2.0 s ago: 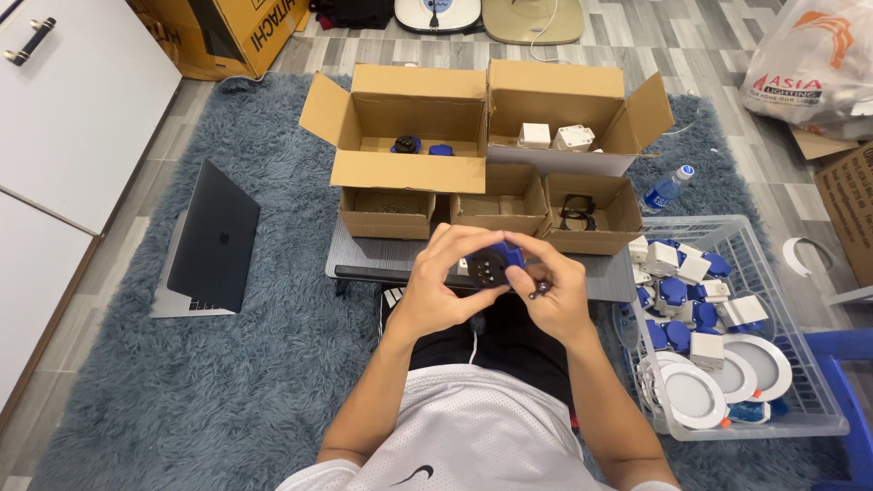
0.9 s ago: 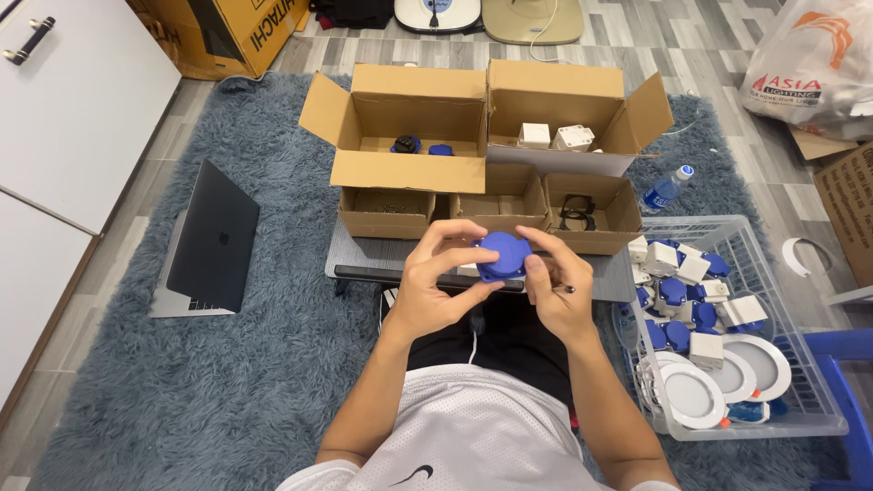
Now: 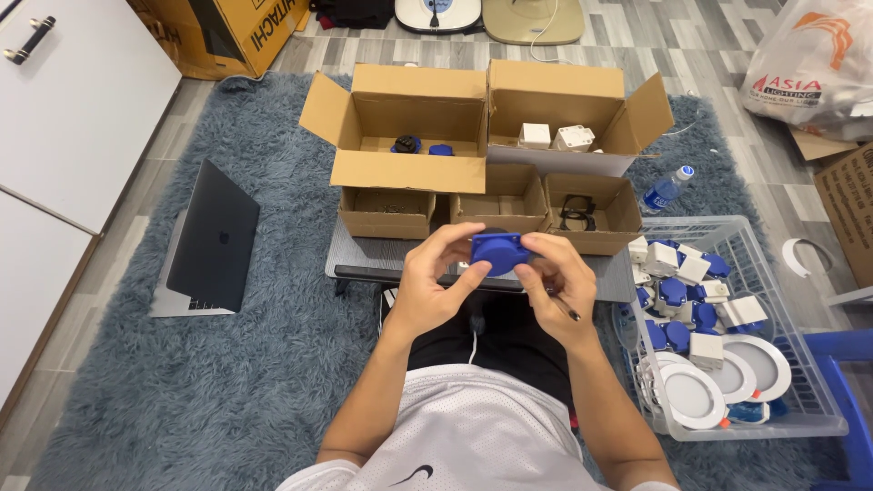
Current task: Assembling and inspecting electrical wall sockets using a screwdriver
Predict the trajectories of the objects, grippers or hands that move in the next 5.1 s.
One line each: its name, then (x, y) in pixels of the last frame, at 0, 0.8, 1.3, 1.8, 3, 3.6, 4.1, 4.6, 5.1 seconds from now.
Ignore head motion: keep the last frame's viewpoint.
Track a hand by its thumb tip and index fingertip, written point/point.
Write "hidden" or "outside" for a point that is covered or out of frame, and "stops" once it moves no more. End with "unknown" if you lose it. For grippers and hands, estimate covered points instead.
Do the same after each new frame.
blue and black socket insert: (499, 254) (496, 255) (498, 258) (499, 259) (498, 259) (496, 261) (445, 203) (417, 127) (436, 147)
orange-handled screwdriver: (563, 304) (564, 314) (554, 300) (555, 301) (554, 302) (548, 300) (577, 274) (580, 265) (581, 267)
left hand: (490, 264)/(483, 223) (492, 275)/(480, 222) (497, 286)/(484, 239) (496, 288)/(486, 242) (498, 288)/(487, 243) (497, 287)/(494, 238) (440, 211)/(439, 184) (420, 144)/(420, 115) (486, 255)/(472, 228)
right hand: (524, 264)/(527, 238) (513, 269)/(517, 261) (505, 282)/(523, 228) (503, 283)/(524, 234) (506, 282)/(524, 233) (502, 284)/(521, 236) (524, 271)/(542, 240) (550, 251)/(555, 252) (554, 251)/(560, 254)

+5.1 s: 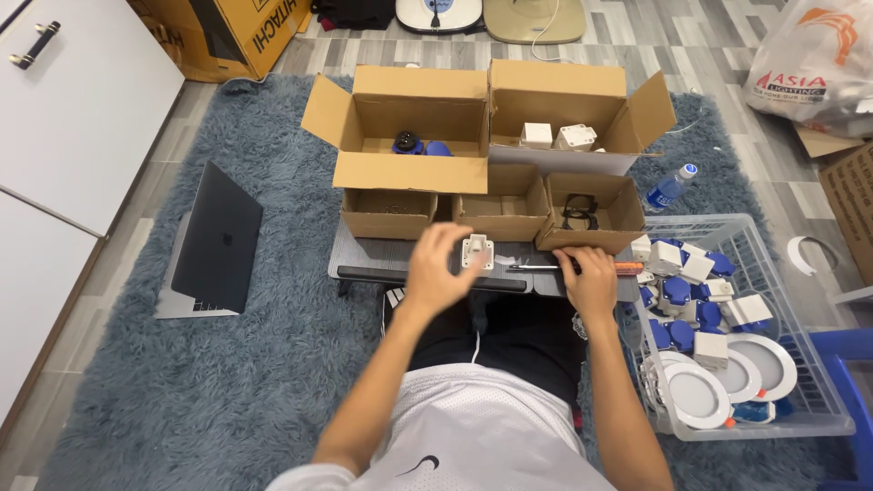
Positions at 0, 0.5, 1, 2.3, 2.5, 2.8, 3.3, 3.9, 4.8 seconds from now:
white plastic socket housing: (477, 254) (480, 254) (473, 253) (501, 271) (500, 272) (500, 272) (500, 272) (501, 272) (474, 253)
left hand: (487, 257)/(474, 230) (502, 270)/(478, 235) (485, 271)/(463, 229) (483, 289)/(482, 230) (482, 289)/(481, 230) (481, 288)/(482, 232) (480, 287)/(481, 232) (487, 287)/(482, 228) (484, 275)/(468, 235)
right hand: (556, 252)/(562, 255) (557, 251)/(563, 253) (562, 248)/(565, 250) (479, 297)/(526, 245) (477, 297)/(525, 246) (478, 298)/(525, 247) (478, 297)/(524, 246) (480, 298)/(527, 246) (507, 265)/(504, 257)

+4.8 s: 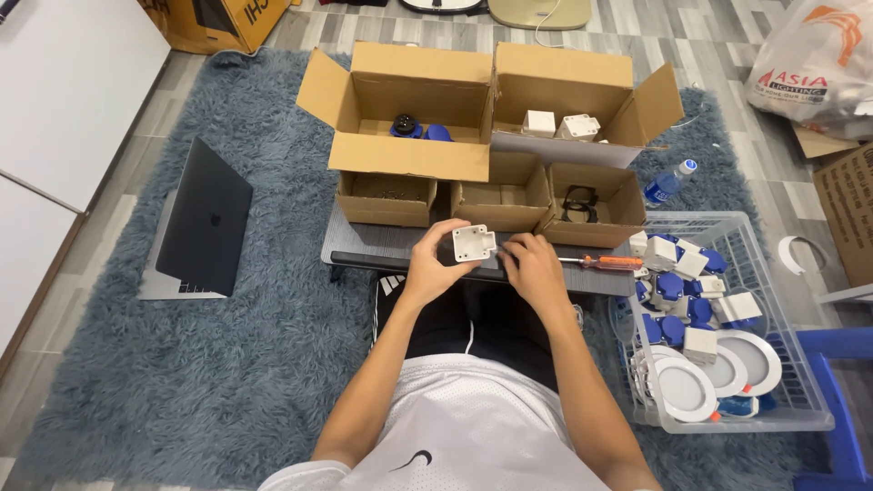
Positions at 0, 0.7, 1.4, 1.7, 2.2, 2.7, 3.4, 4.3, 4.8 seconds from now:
left hand: (483, 265)/(467, 224) (478, 265)/(460, 221) (480, 279)/(483, 236) (480, 279)/(485, 234) (482, 279)/(484, 236) (482, 279)/(485, 237) (485, 279)/(485, 238) (483, 280)/(484, 239) (483, 284)/(482, 230)
right hand: (505, 255)/(503, 247) (500, 239)/(495, 232) (497, 256)/(492, 252) (493, 260)/(488, 257) (497, 259)/(490, 260) (497, 259)/(490, 262) (496, 259)/(490, 263) (497, 261)/(490, 265) (495, 253)/(489, 251)

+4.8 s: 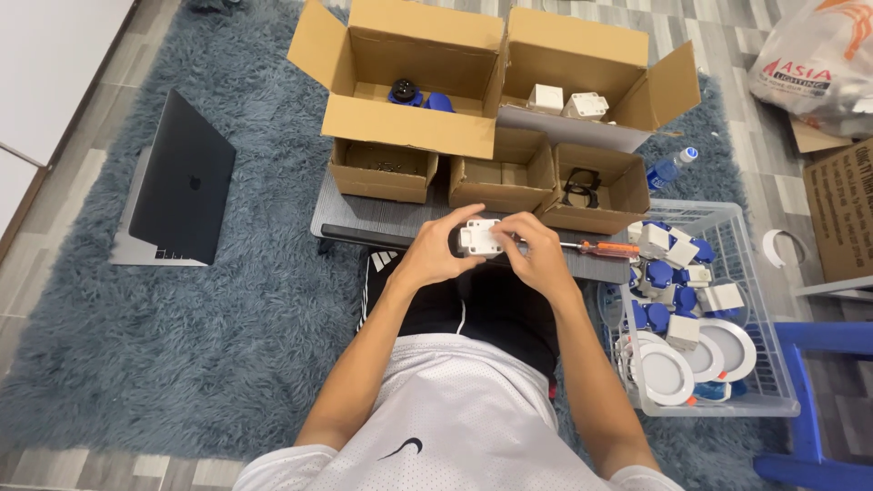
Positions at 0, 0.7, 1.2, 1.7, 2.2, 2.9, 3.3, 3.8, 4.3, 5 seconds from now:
left hand: (481, 265)/(484, 208) (478, 264)/(481, 226) (479, 265)/(480, 226) (479, 266)/(479, 227) (480, 266)/(481, 227) (479, 265)/(483, 226) (477, 255)/(473, 214) (476, 256)/(476, 208) stops
right hand: (496, 233)/(490, 231) (480, 224)/(474, 224) (482, 225)/(476, 222) (485, 224)/(477, 223) (485, 226)/(476, 225) (487, 227)/(480, 225) (505, 236)/(502, 228) (488, 240)/(485, 237) stops

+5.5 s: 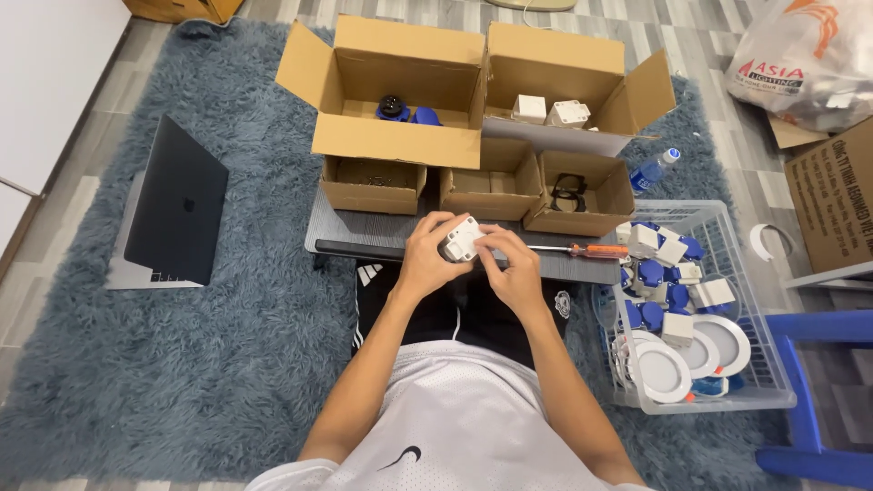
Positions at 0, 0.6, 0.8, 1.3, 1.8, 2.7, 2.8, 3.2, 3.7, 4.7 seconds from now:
white plastic socket housing: (461, 239) (455, 234) (455, 234) (456, 243) (461, 245) (478, 256) (477, 259) (486, 278) (487, 280) (482, 249)
left hand: (470, 264)/(467, 217) (466, 256)/(463, 213) (463, 255)/(450, 212) (462, 256)/(459, 218) (464, 256)/(463, 221) (481, 262)/(481, 233) (481, 264)/(482, 234) (489, 285)/(492, 250) (490, 284)/(495, 254) (484, 277)/(483, 223)
right hand: (478, 246)/(476, 245) (498, 232)/(495, 228) (498, 229)/(494, 226) (492, 234)/(488, 230) (493, 236)/(489, 231) (497, 244)/(494, 236) (494, 249)/(491, 241) (503, 263)/(500, 254) (508, 261)/(503, 254) (492, 249)/(486, 228)

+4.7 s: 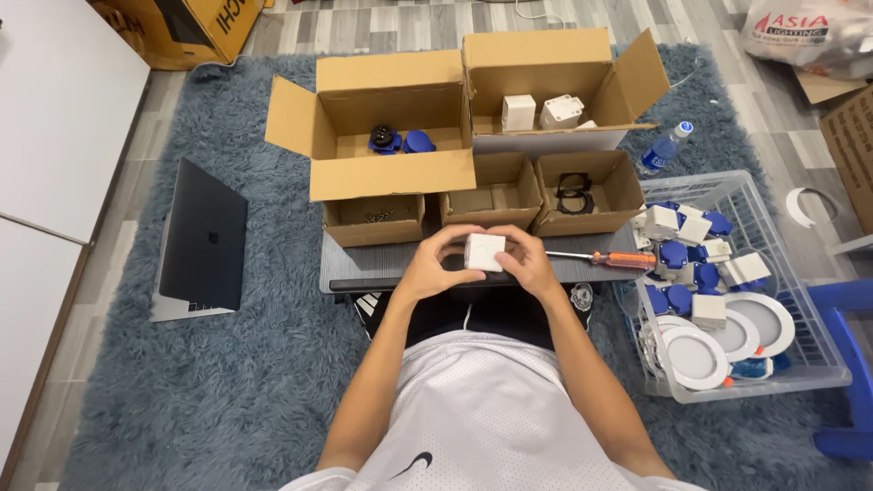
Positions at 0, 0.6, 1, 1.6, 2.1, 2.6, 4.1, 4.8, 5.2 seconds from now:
white plastic socket housing: (484, 252) (485, 248) (486, 249) (480, 252) (480, 249) (487, 252) (478, 248) (559, 149) (538, 115)
left hand: (487, 280)/(482, 227) (486, 277)/(476, 224) (484, 269)/(477, 226) (482, 260)/(478, 230) (472, 260)/(474, 221) (479, 272)/(471, 224) (479, 272)/(465, 220) (480, 268)/(474, 232) (480, 265)/(477, 240)
right hand: (495, 251)/(488, 231) (502, 248)/(490, 223) (489, 261)/(493, 219) (477, 279)/(484, 232) (505, 243)/(490, 220) (501, 265)/(496, 229) (478, 278)/(490, 227) (546, 183)/(591, 123) (604, 80)/(644, 39)

